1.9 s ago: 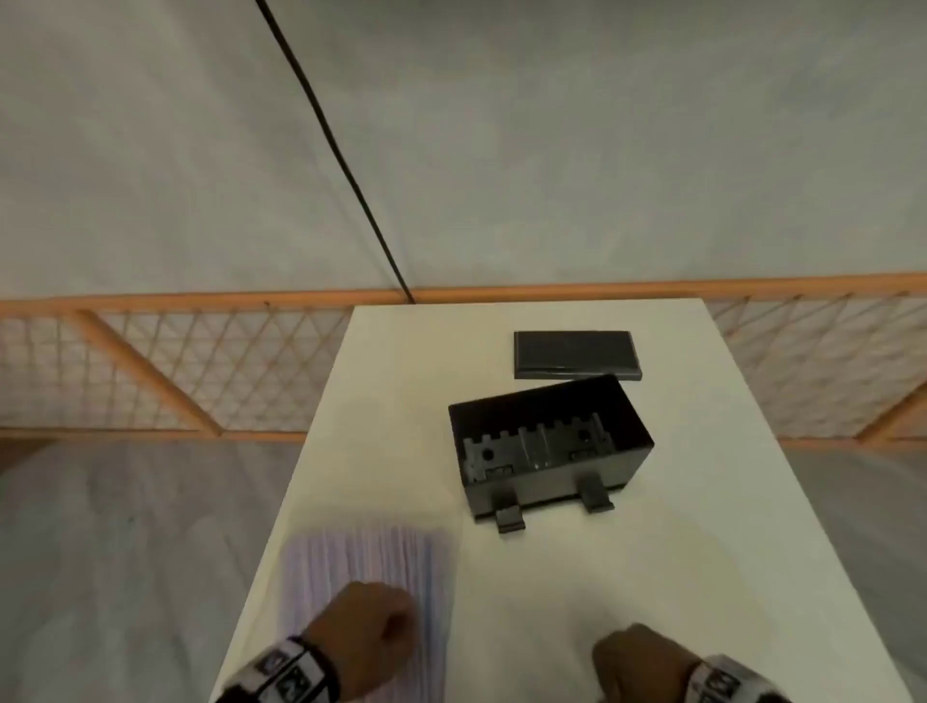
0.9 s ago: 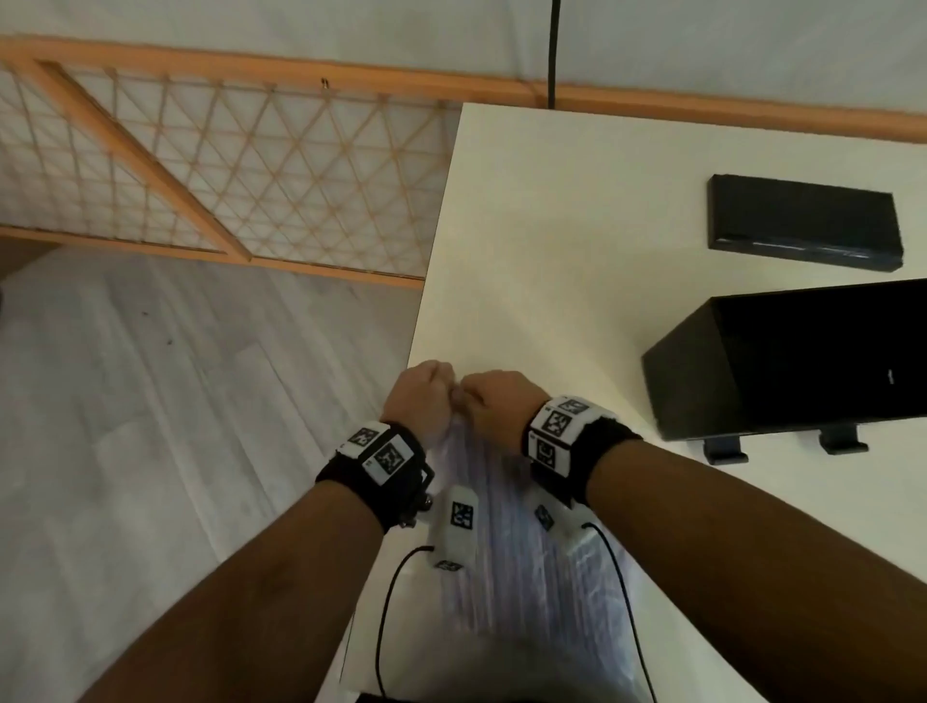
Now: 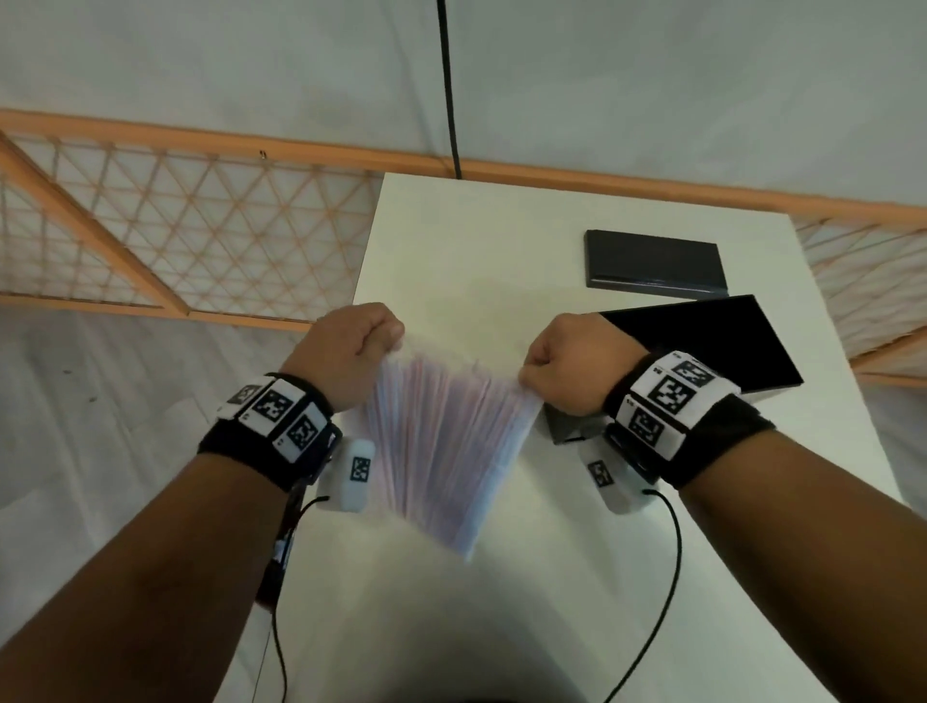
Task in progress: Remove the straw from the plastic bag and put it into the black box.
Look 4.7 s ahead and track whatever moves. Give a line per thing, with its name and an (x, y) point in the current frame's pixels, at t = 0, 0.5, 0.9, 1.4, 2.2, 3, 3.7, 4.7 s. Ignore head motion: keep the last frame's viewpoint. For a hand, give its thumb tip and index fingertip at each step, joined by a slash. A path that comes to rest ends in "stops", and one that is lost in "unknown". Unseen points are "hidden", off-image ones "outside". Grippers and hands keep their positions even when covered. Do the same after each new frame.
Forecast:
clear plastic bag: (449, 442) (477, 376) (455, 362) (473, 343) (467, 342) (710, 216) (703, 253) (681, 312)
bundle of striped straws: (446, 449) (489, 376) (458, 354) (468, 344) (456, 356) (735, 216) (700, 253) (678, 323)
left hand: (391, 323)/(390, 350) (359, 273)/(367, 276) (364, 332)/(421, 362) (396, 323)/(447, 369) (356, 300)/(447, 299) (707, 194)/(651, 182) (688, 341)/(649, 255) (658, 389)/(605, 273)
right hand: (524, 368)/(544, 392) (563, 314)/(572, 338) (525, 312)/(532, 335) (536, 281)/(540, 303) (488, 251)/(490, 294) (740, 165)/(656, 213) (706, 343)/(689, 237) (679, 396)/(674, 298)

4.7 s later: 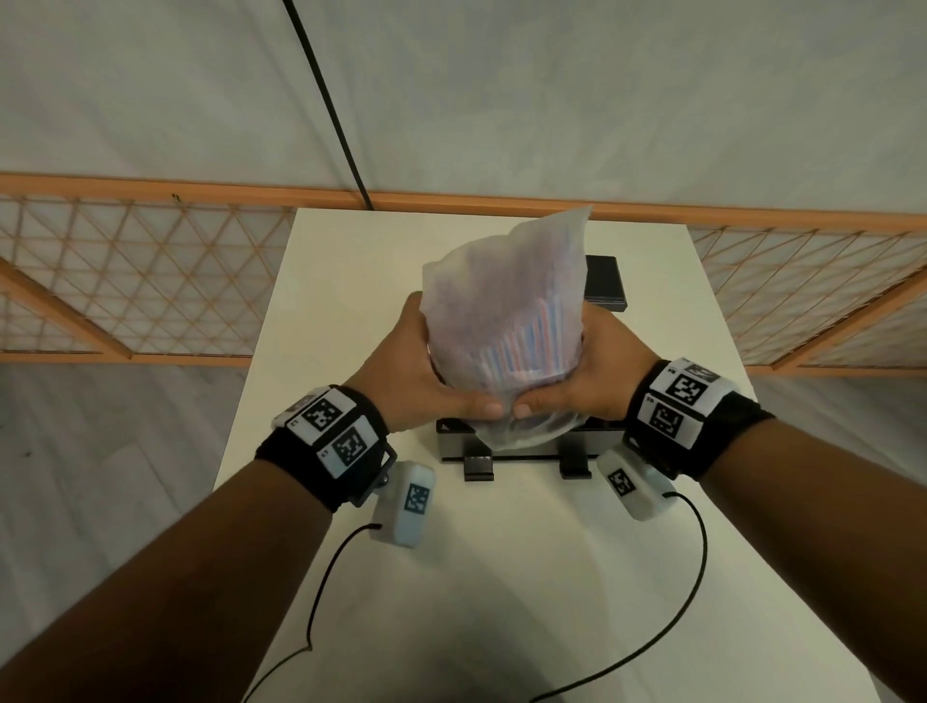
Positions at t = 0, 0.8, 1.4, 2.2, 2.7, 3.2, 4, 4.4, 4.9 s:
clear plastic bag: (507, 330) (473, 323) (464, 315) (461, 259) (456, 241) (456, 289) (441, 202) (490, 78) (443, 115)
bundle of striped straws: (510, 341) (489, 361) (475, 370) (480, 368) (479, 365) (470, 376) (460, 378) stops
left hand: (499, 405)/(462, 297) (454, 352)/(412, 298) (354, 244)/(417, 252) (406, 278)/(419, 264) (426, 308)/(443, 281) (449, 299)/(456, 277) (352, 256)/(413, 249) (354, 206)/(257, 122) (438, 252)/(381, 160)
right hand: (516, 411)/(513, 317) (488, 395)/(489, 298) (509, 287)/(503, 283) (517, 228)/(512, 230) (514, 218)/(524, 216) (441, 272)/(420, 258) (462, 157)/(446, 195) (494, 57)/(477, 62) (492, 69)/(474, 81)

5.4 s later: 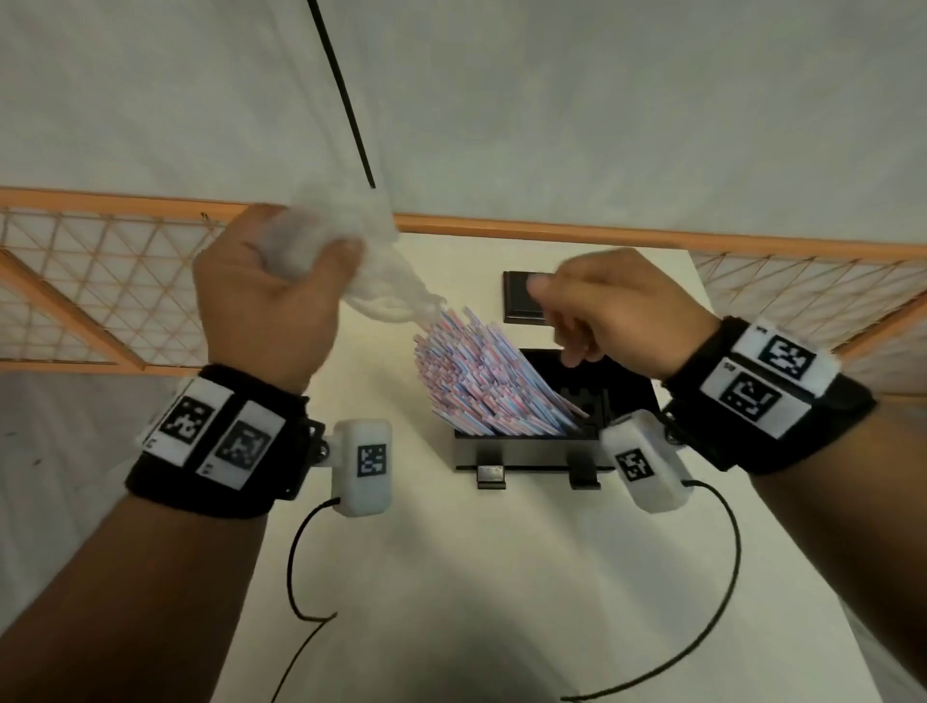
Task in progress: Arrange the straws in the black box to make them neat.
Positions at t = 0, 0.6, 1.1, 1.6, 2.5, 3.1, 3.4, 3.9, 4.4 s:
clear plastic bag: (340, 254) (373, 370) hidden hidden (332, 454) stops
bundle of striped straws: (485, 380) (485, 380) (473, 415) (470, 425) (472, 421) (474, 414) (474, 414) (473, 417) (483, 429)
open black box: (553, 412) (563, 410) (547, 446) stops
left hand: (355, 233)/(333, 221) (381, 393)/(381, 385) (413, 421)/(394, 421) (414, 456)/(414, 473) (496, 469)/(478, 501) (504, 443)/(504, 473) (494, 444)/(500, 475) (516, 431)/(499, 460) (412, 357)/(357, 354)
right hand: (524, 285)/(559, 328) (580, 451)/(574, 440) (569, 490)/(567, 491) (560, 493)/(559, 497) (518, 480)/(537, 473) (523, 467)/(527, 465) (526, 488)/(542, 489) (541, 448)/(526, 436) (557, 464)/(558, 450)

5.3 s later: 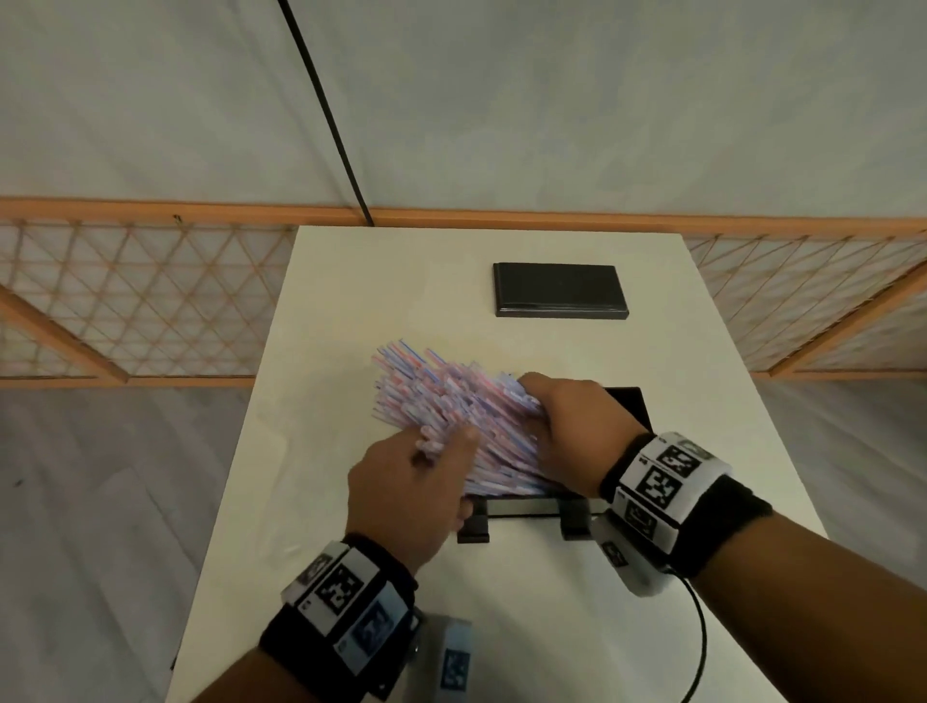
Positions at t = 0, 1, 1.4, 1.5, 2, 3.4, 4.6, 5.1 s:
left hand: (473, 421)/(459, 466) (481, 423)/(475, 473) (479, 415)/(476, 474) (484, 413)/(459, 489) (417, 381)/(385, 423) (450, 411)/(448, 454) (418, 390)/(407, 431) (426, 397)/(420, 426)
right hand: (527, 418)/(514, 408) (526, 469)/(518, 438) (524, 430)/(505, 405) (539, 431)/(527, 401) (525, 497)/(529, 481) (494, 497)/(499, 475) (516, 515)/(527, 487) (493, 506)/(504, 479)

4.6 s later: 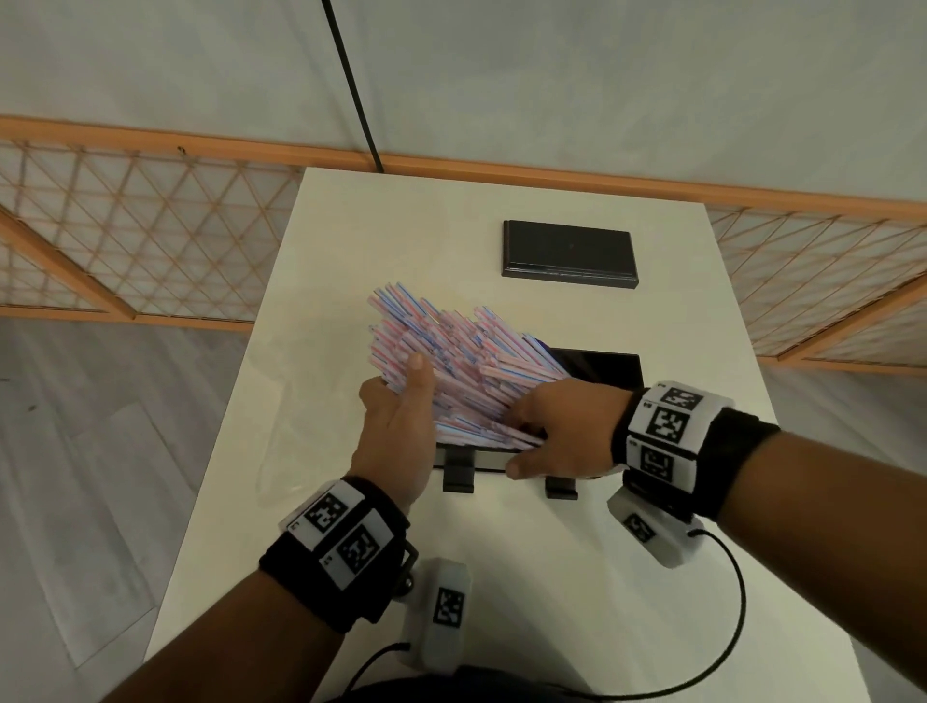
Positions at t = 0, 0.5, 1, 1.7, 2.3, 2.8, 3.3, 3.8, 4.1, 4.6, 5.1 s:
bundle of striped straws: (463, 370) (468, 363) (464, 358) (466, 363) (467, 354) (468, 351) (462, 362) (467, 360) stops
left hand: (411, 337)/(400, 380) (419, 346)/(414, 376) (460, 358)/(404, 363) (400, 348)/(379, 375) (432, 338)/(423, 361) (469, 357)/(420, 351) (427, 340)/(405, 371) (439, 342)/(437, 364) (427, 334)/(431, 351) (384, 337)/(393, 331) (425, 352)/(410, 351)
right hand: (500, 468)/(514, 443) (479, 459)/(493, 435) (465, 442)/(478, 429) (461, 462)/(475, 439) (446, 452)/(461, 432) (449, 437)/(452, 431) (487, 473)/(470, 403) (477, 466)/(507, 452) (460, 457)/(480, 441) (449, 443)/(470, 427) (438, 457)/(496, 434)

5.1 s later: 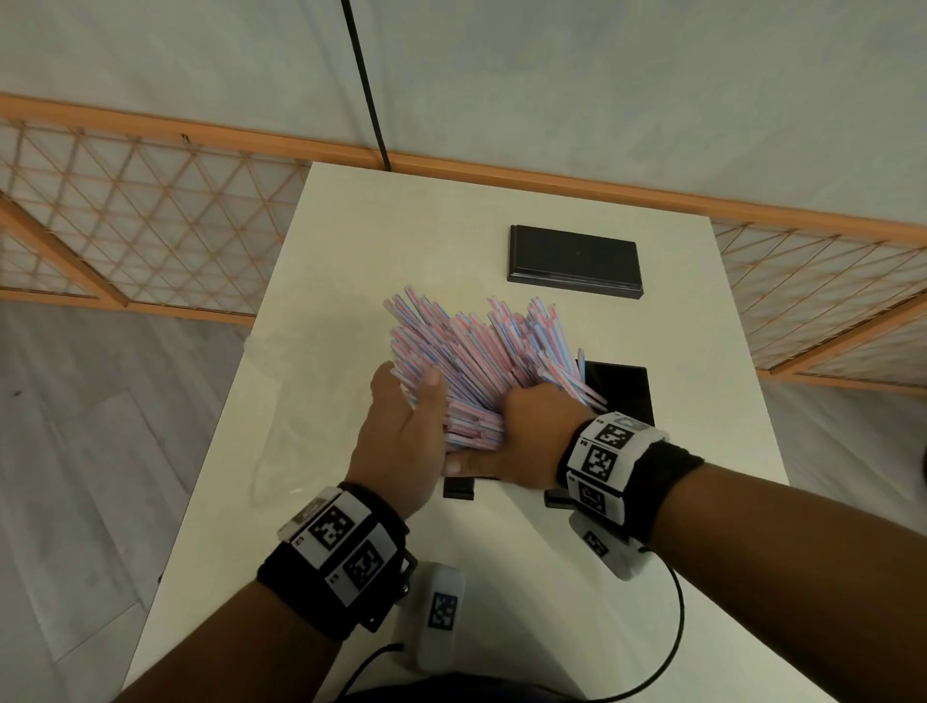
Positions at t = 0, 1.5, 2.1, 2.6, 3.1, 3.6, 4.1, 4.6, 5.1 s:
left hand: (438, 359)/(419, 356) (429, 359)/(411, 360) (442, 360)/(412, 357) (431, 377)/(438, 370) (443, 402)/(418, 396) (440, 361)/(417, 388) (441, 356)/(423, 366) (461, 391)/(425, 396) (450, 399)/(417, 426)
right hand: (445, 466)/(504, 443) (489, 483)/(508, 469) (490, 487)/(486, 456) (463, 484)/(508, 465) (508, 481)/(524, 452) (470, 483)/(490, 459) (463, 470)/(489, 440) (526, 486)/(560, 484) (555, 445)/(573, 458)

